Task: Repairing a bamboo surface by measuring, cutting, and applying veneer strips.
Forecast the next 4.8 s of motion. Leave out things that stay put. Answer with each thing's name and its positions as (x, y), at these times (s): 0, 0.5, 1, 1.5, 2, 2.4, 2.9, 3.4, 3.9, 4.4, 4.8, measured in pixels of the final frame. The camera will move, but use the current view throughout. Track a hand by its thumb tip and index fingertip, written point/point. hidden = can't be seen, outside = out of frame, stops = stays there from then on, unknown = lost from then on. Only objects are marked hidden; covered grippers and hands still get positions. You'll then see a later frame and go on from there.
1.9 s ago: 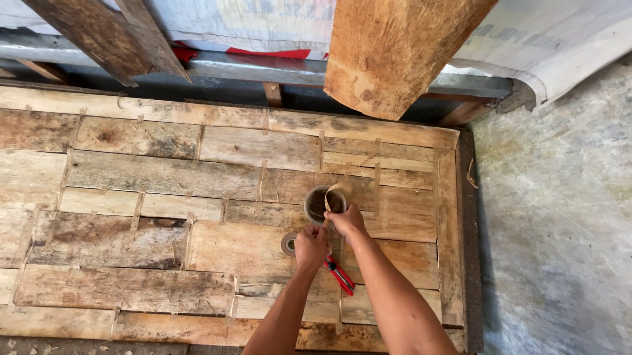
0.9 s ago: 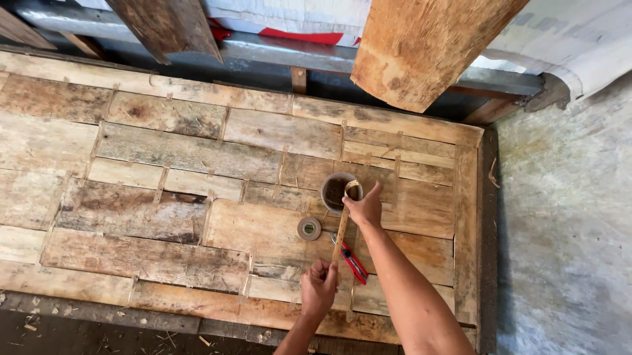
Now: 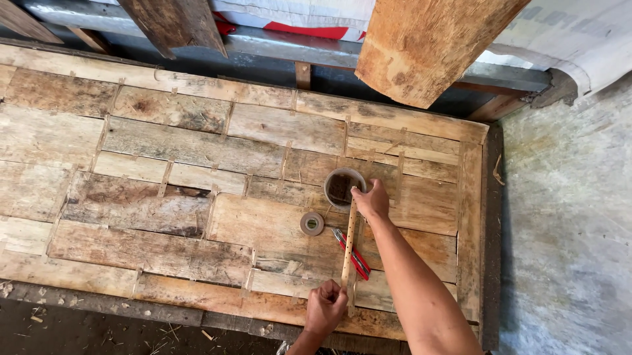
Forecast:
tan perforated veneer tape strip: (350, 247) (357, 251) (398, 263) (461, 290) (462, 291) (460, 292) (460, 291) (466, 292) (456, 289) stops
left hand: (345, 288)/(340, 299) (350, 298)/(342, 305) (384, 306)/(375, 315) (448, 335)/(444, 345) (462, 339)/(459, 352) (458, 335)/(457, 348) (458, 332)/(456, 343) (452, 267)/(445, 256) (443, 249)/(450, 224) stops
right hand: (353, 188)/(372, 180) (363, 195)/(368, 192) (419, 205)/(419, 207) (480, 231)/(479, 234) (463, 232)/(467, 231) (463, 232)/(467, 231) (462, 232)/(465, 230) (462, 230)/(467, 228) (463, 228)/(468, 226) (461, 229)/(465, 225) (464, 231)/(465, 230)

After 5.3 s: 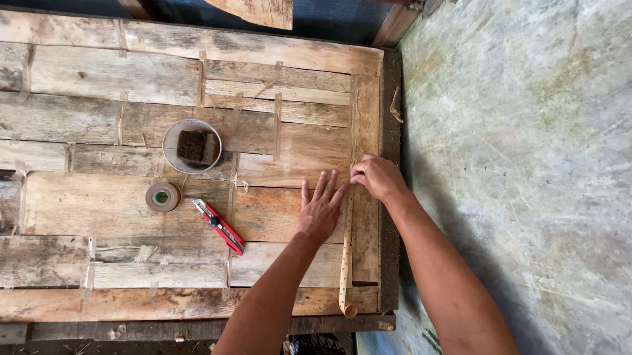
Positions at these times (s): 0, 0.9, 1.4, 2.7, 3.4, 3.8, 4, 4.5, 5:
right hand: (351, 182)/(355, 177) (350, 183)/(355, 178) (350, 178)/(362, 173) (358, 177)/(366, 180) (349, 193)/(369, 191) (349, 196)/(370, 189) stops

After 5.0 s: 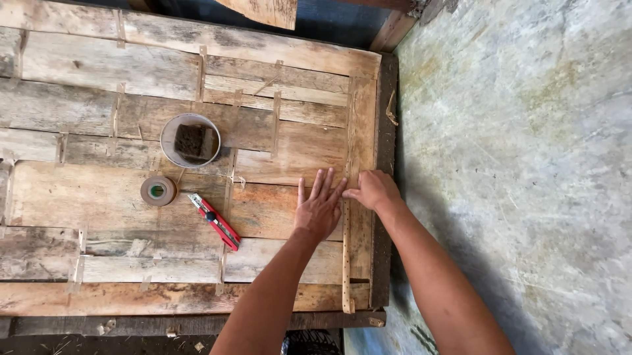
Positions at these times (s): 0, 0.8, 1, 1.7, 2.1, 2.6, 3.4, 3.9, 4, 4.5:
left hand: (339, 204)/(345, 178) (337, 208)/(343, 181) (338, 207)/(344, 180) (340, 206)/(345, 180) (338, 206)/(344, 180) (345, 209)/(345, 180) (338, 205)/(345, 178) (340, 208)/(347, 182) (336, 213)/(346, 186) (336, 231)/(336, 205)
right hand: (344, 198)/(364, 189) (346, 212)/(361, 188) (345, 211)/(361, 193) (345, 219)/(359, 184) (343, 226)/(358, 189) (340, 223)/(359, 192) (345, 236)/(356, 192) (346, 239)/(357, 196) stops

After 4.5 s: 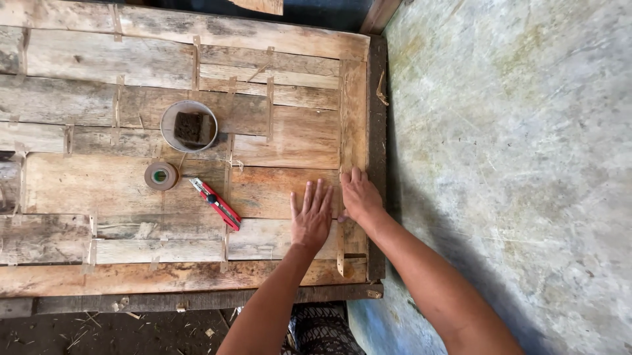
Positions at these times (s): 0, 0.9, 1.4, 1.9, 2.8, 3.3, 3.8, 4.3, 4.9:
tan perforated veneer tape strip: (341, 227) (342, 228) (340, 229) (340, 232) (342, 238) (341, 240) (343, 238) (344, 238) (347, 234)
left hand: (332, 209)/(331, 184) (331, 234)/(332, 206) (334, 262)/(333, 220) (334, 263)/(334, 222) (345, 260)/(344, 269) (342, 263)/(340, 268) (347, 261)/(346, 271) (353, 261)/(349, 265) (347, 249)/(344, 253)
right hand: (342, 220)/(349, 178) (345, 224)/(349, 184) (346, 230)/(349, 184) (341, 227)/(348, 186) (340, 241)/(353, 202) (341, 243)/(352, 200) (340, 237)/(352, 196) (338, 236)/(352, 192) (343, 229)/(352, 191)

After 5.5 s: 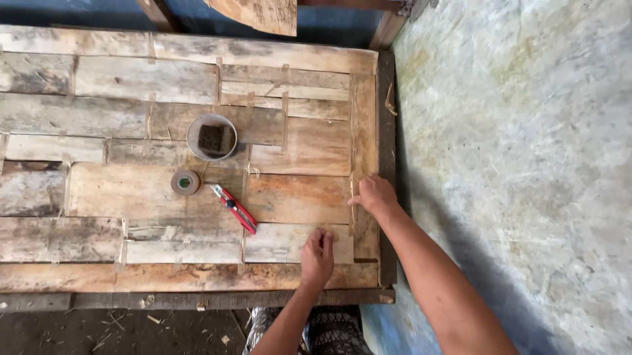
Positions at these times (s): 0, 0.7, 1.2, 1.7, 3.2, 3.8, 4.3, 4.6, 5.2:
tan perforated veneer tape strip: (331, 232) (304, 205) (278, 199) (304, 219) (334, 242) (290, 221) (238, 148) (232, 114) (232, 119)
left hand: (329, 229)/(328, 234) (304, 213)/(305, 203) (276, 204)/(275, 193) (303, 228)/(301, 228) (331, 250)/(330, 249) (291, 220)/(292, 206) (221, 172)/(227, 176) (207, 139)/(207, 142) (205, 134)/(200, 132)
right hand: (352, 205)/(366, 186) (340, 183)/(348, 190) (316, 198)/(314, 194) (357, 226)/(358, 224) (359, 255)/(372, 255) (291, 218)/(290, 220) (241, 143)/(242, 145) (241, 98)/(241, 100) (216, 134)/(231, 141)

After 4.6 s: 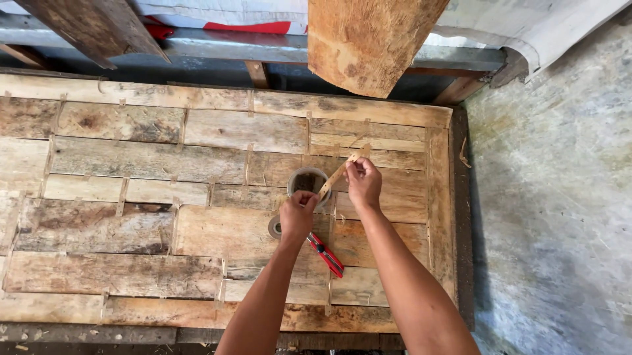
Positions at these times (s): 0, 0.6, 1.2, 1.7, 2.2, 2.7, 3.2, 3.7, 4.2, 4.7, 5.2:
tan perforated veneer tape strip: (338, 175) (332, 177) (328, 181) (320, 217) (326, 238) (329, 252) (370, 266) (430, 300) (446, 329) stops
left hand: (315, 196)/(312, 197) (311, 191)/(305, 188) (319, 203)/(311, 196) (312, 234)/(306, 224) (321, 276)/(317, 255) (324, 290)/(319, 268) (361, 308)/(357, 288) (423, 343)/(419, 344) outside outside outside
right hand: (348, 162)/(346, 162) (315, 189)/(325, 194) (319, 197)/(330, 198) (320, 197)/(336, 194) (324, 193)/(335, 193) (330, 197)/(336, 200) (380, 218)/(380, 216) (437, 256)/(437, 258) (448, 282)/(448, 283) (441, 290)/(442, 288) (442, 279)/(443, 277)

